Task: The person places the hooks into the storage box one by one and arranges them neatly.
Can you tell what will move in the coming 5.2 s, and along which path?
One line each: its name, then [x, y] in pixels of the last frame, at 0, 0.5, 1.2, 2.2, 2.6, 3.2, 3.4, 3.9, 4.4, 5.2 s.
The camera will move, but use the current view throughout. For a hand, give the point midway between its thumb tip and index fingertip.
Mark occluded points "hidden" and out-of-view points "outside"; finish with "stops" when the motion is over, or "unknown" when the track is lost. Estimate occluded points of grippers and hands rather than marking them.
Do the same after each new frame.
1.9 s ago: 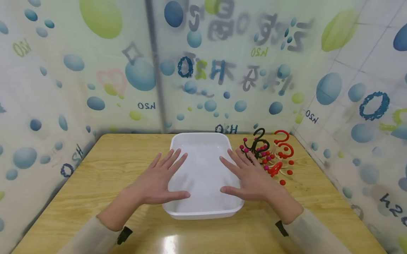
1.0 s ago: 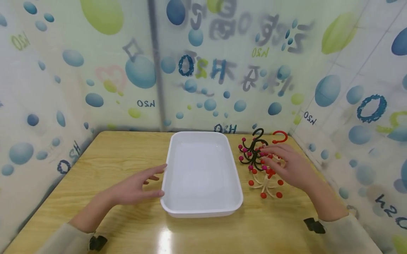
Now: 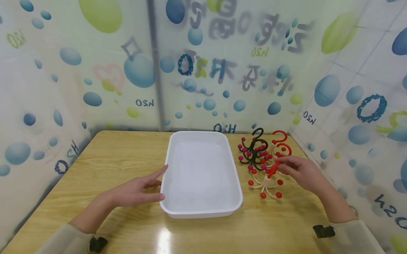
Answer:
red and cream multi-prong hook: [267, 180] [267, 178] [254, 160] [197, 144] [188, 148] stops
right hand: [273, 165] [274, 166] [263, 146] [196, 129] [188, 132] [188, 133] [189, 133] [198, 129] [222, 133] [277, 145]

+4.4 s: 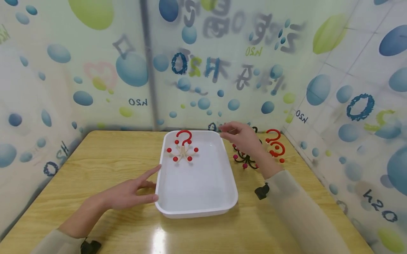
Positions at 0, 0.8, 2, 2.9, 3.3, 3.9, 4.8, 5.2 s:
red and cream multi-prong hook: [275, 152] [275, 152] [273, 156] [278, 160] [264, 165] [234, 155] [206, 147] [205, 149]
right hand: [217, 133] [271, 144] [280, 147] [286, 147] [272, 149] [242, 137] [209, 132] [208, 135]

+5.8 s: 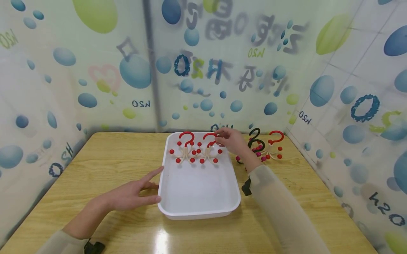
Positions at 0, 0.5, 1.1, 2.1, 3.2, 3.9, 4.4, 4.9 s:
black hook with pink tips: [257, 148] [257, 148] [257, 148] [257, 148] [254, 155] [257, 159] [252, 161] [230, 161]
right hand: [212, 137] [219, 136] [234, 143] [264, 143] [257, 142] [260, 143] [255, 146] [233, 145]

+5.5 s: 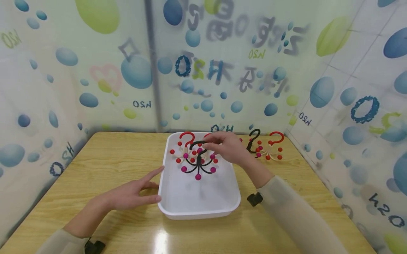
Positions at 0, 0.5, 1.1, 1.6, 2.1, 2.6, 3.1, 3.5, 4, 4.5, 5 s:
black hook with pink tips: [199, 160] [187, 163] [185, 165] stops
right hand: [200, 145] [187, 149] [185, 152] [191, 149] [209, 153] [227, 159] [240, 163] [248, 158] [264, 147] [279, 133] [277, 135]

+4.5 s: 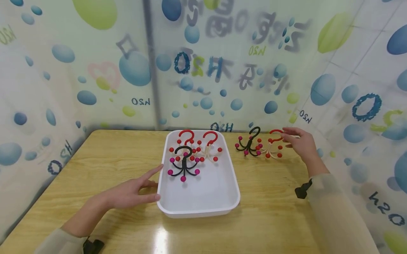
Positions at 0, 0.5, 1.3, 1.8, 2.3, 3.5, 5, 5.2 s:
red and cream multi-prong hook: [270, 146] [270, 145] [280, 144] [282, 151] [263, 157] [216, 162] [212, 167] [212, 166]
right hand: [279, 131] [277, 133] [287, 132] [288, 137] [269, 141] [218, 146] [214, 153] [215, 153]

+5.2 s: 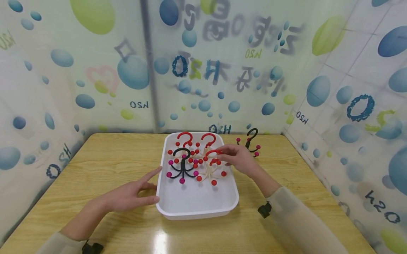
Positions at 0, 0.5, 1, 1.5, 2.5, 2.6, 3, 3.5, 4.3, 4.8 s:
black hook with pink tips: [249, 143] [249, 143] [249, 143] [249, 143] [249, 143] [249, 143] [246, 144] [249, 146] [244, 160] [220, 174]
right hand: [214, 155] [223, 155] [236, 157] [250, 147] [251, 130] [251, 130] [251, 132] [253, 133] [255, 144] [232, 156]

